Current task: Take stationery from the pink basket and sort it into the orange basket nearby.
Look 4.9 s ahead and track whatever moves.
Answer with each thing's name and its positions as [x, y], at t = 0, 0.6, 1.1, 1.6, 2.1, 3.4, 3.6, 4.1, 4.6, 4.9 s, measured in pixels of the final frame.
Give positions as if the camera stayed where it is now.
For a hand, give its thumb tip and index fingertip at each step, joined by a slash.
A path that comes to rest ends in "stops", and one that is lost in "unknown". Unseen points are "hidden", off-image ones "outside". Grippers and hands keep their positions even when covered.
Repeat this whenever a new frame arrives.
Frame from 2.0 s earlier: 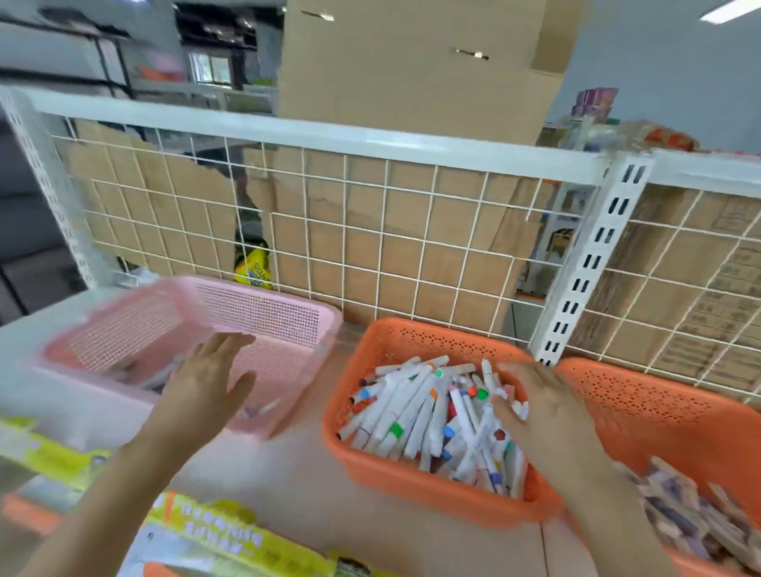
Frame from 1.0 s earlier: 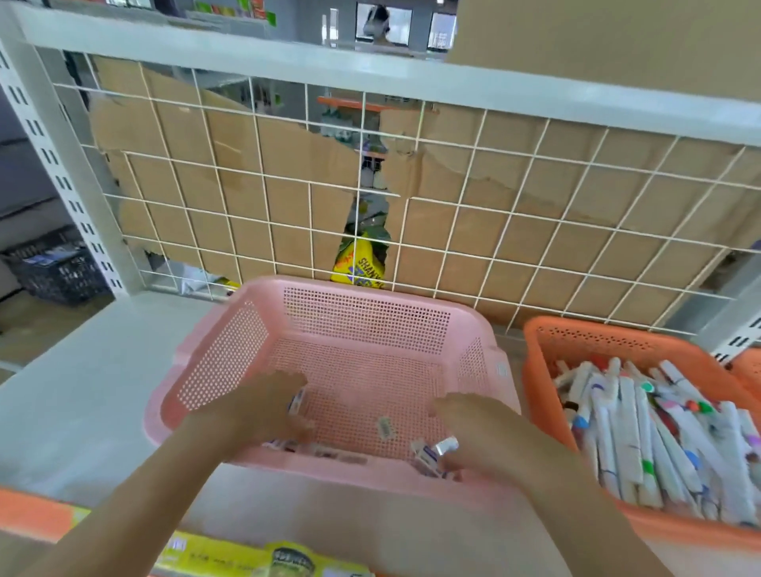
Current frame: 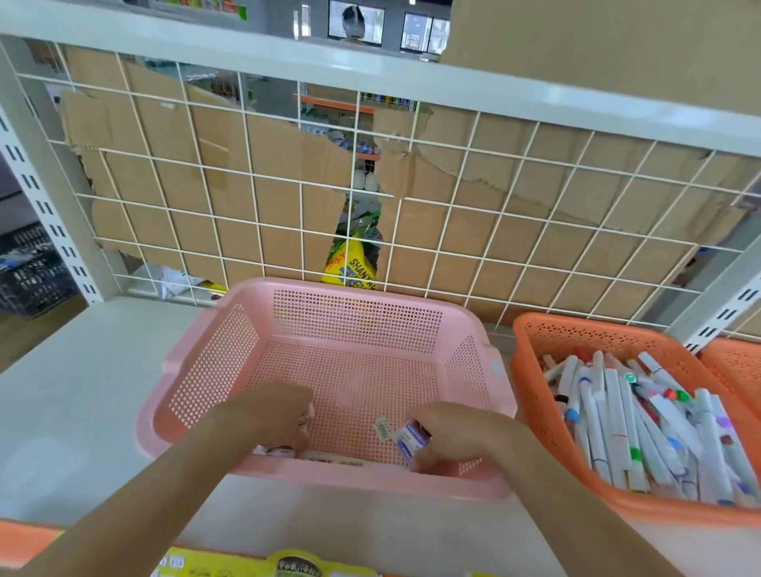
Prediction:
small bunch of white and purple erasers: [410, 440] [395, 425] [409, 382] [550, 355] outside hidden hidden hidden hidden hidden
small white and purple eraser: [308, 415] [305, 403] [310, 366] [355, 334] [487, 341] hidden hidden hidden hidden hidden
left hand: [314, 441]/[315, 411] [307, 421]/[302, 408] [316, 366]/[310, 376] [363, 331]/[359, 339] [492, 340]/[491, 347] outside outside [570, 412]/[535, 383] [361, 406]/[352, 366] [292, 400]/[279, 361]
right hand: [406, 462]/[420, 441] [390, 435]/[395, 421] [399, 390]/[415, 388] [533, 359]/[541, 356] outside outside outside [750, 402]/[746, 387] [580, 379]/[569, 366] [473, 373]/[455, 343]

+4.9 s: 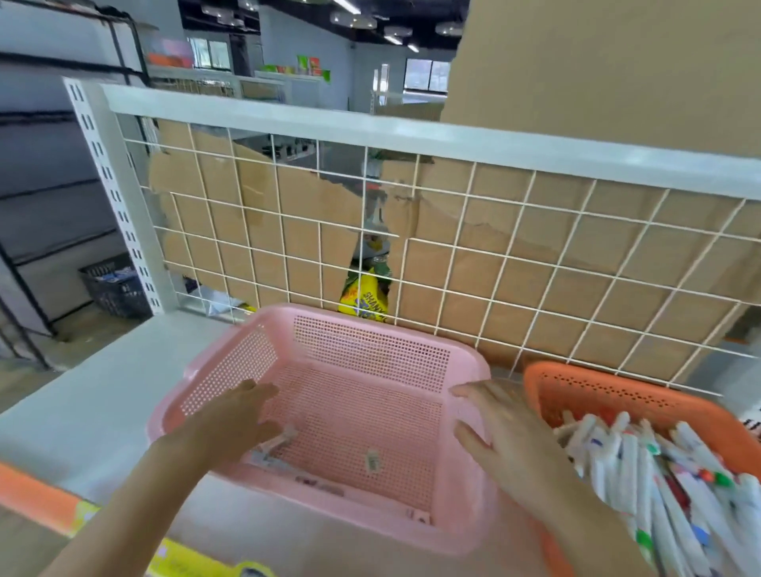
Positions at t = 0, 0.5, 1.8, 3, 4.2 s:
long light blue pen refill pack: [342, 491] [342, 491] [436, 347] outside outside
small white and purple eraser: hidden [249, 429] [291, 376] [688, 451] outside
left hand: [287, 418]/[284, 381] [252, 461]/[274, 409] [297, 377]/[306, 372] [682, 464]/[705, 461] outside
right hand: [452, 415]/[442, 382] [340, 484]/[338, 447] [454, 377]/[456, 362] outside outside

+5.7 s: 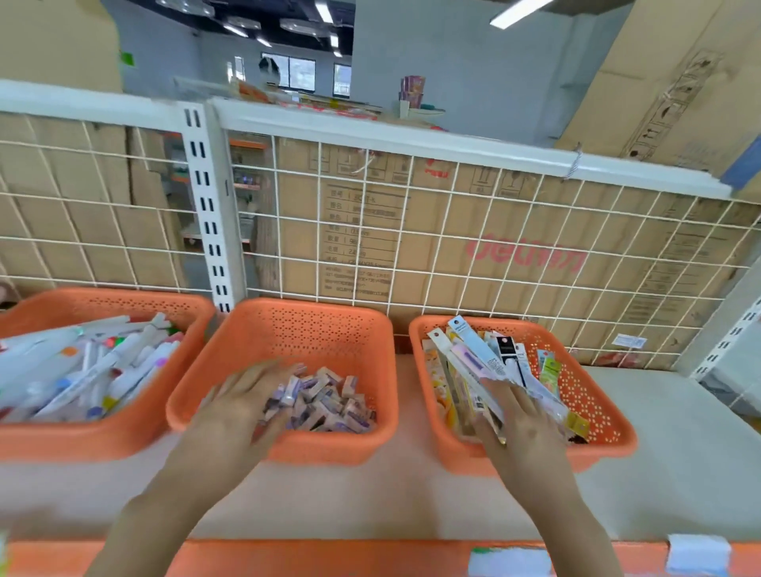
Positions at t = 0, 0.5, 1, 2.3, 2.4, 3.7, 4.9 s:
left hand: [290, 409]/[303, 367] outside outside outside outside outside outside/[8, 411]
right hand: [476, 412]/[480, 388] [223, 469]/[258, 422] outside outside outside outside outside

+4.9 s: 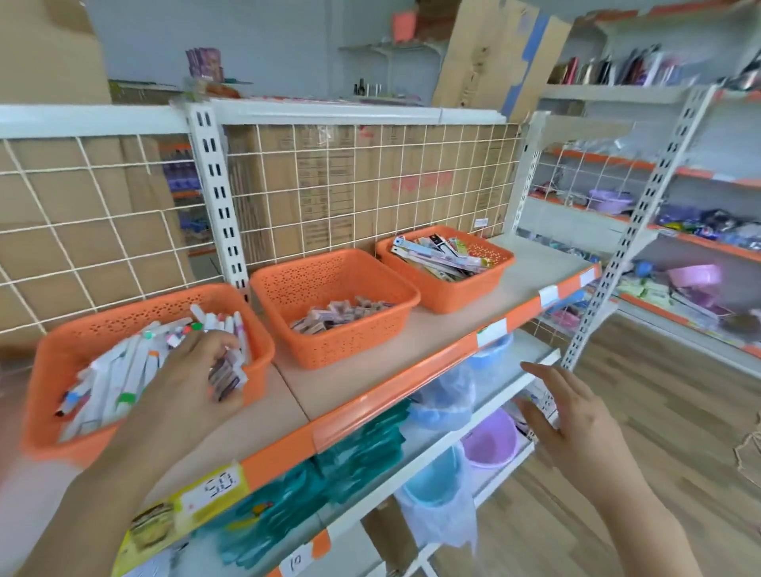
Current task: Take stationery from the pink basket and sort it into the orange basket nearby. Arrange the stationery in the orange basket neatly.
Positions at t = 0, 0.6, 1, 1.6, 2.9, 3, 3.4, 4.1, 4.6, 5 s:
pair of white and purple erasers: [226, 371] [334, 283] [341, 293] hidden hidden hidden hidden hidden hidden hidden
bunch of long pen refill packs: [440, 258] [440, 258] [440, 258] [440, 258] [439, 268] [440, 270] [447, 268] [448, 268] [440, 269] [435, 274]
left hand: [229, 394]/[237, 349] [336, 302]/[342, 272] [350, 299]/[346, 282] [448, 245]/[423, 242] [437, 268]/[415, 263] [441, 269]/[410, 261] [469, 265]/[466, 257] [452, 264]/[455, 259] [452, 279]/[412, 248] [429, 277]/[392, 255]
right hand: [519, 399]/[517, 367] [518, 288]/[521, 272] [496, 265]/[498, 252] [479, 237]/[466, 229] [443, 254]/[448, 261] [444, 260]/[438, 262] [452, 277]/[435, 264] [449, 261]/[441, 250] [449, 259]/[438, 254] [441, 258]/[441, 249]

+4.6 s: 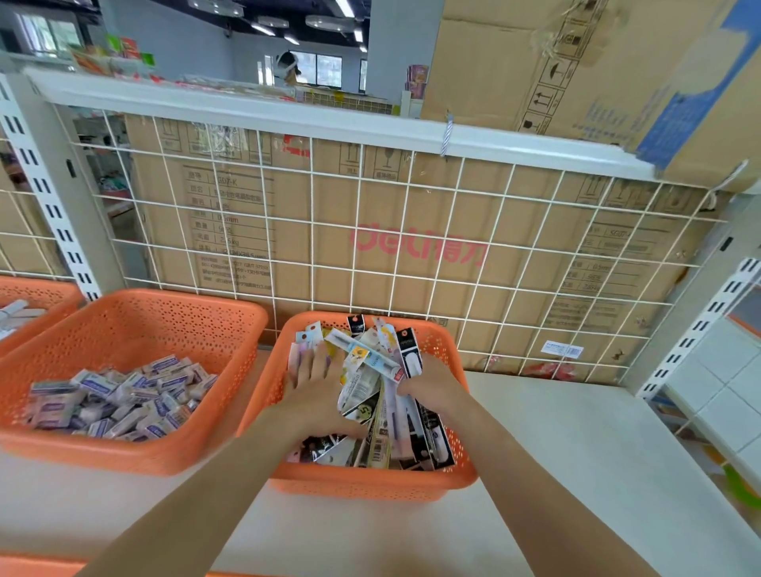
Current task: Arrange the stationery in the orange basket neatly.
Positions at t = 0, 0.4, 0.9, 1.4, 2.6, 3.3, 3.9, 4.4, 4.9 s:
bunch of long pen refill packs: [369, 399] [364, 401] [366, 400] [362, 408] [361, 419] [357, 420] [362, 412] [355, 418] [364, 416]
left hand: [367, 428]/[342, 342] [341, 401]/[315, 338] [371, 411]/[320, 338] [331, 399]/[300, 328] [348, 405]/[325, 341] [351, 400]/[322, 345] [353, 395]/[349, 370] [358, 406]/[310, 358] [363, 402]/[315, 361]
right hand: [395, 389]/[393, 370] [388, 380]/[413, 363] [397, 388]/[396, 372] [412, 389]/[423, 347] [393, 395]/[402, 377] [351, 391]/[394, 375] [375, 397]/[370, 379] [377, 408]/[416, 371] [368, 408]/[377, 373]

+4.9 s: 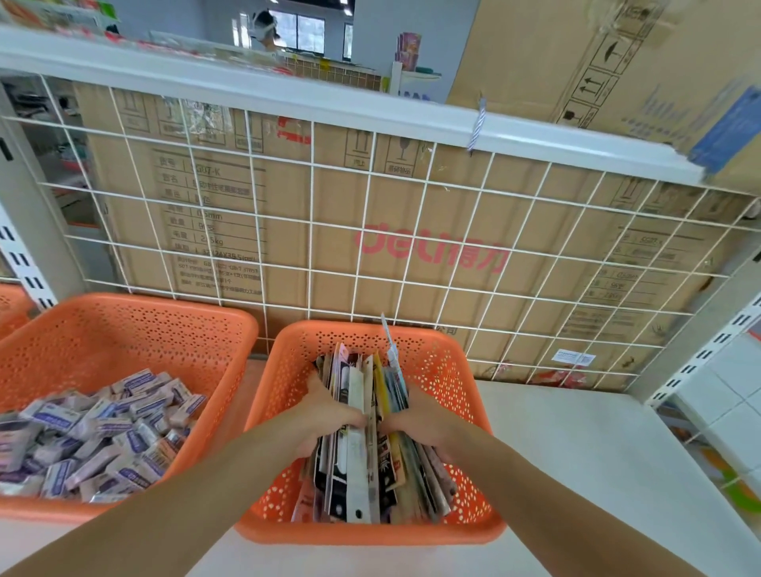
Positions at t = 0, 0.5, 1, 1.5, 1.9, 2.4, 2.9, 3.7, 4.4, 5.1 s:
bunch of long pen refill packs: [369, 438] [376, 437] [367, 441] [365, 442] [368, 444] [373, 444] [369, 445] [364, 452] [362, 457] [364, 459]
left hand: [368, 424]/[312, 374] [377, 415]/[322, 376] [345, 417]/[301, 347] [371, 415]/[351, 363] [376, 416]/[356, 365] [400, 445]/[385, 383] [371, 500]/[361, 402] [372, 422]/[369, 373] [348, 368]/[342, 357] [370, 445]/[373, 372]
right hand: [374, 430]/[382, 387] [378, 426]/[380, 403] [402, 420]/[431, 357] [404, 414]/[409, 386] [389, 402]/[412, 408] [400, 401]/[409, 378] [394, 427]/[414, 366] [380, 394]/[370, 378] [356, 388]/[363, 361] [371, 410]/[372, 373]

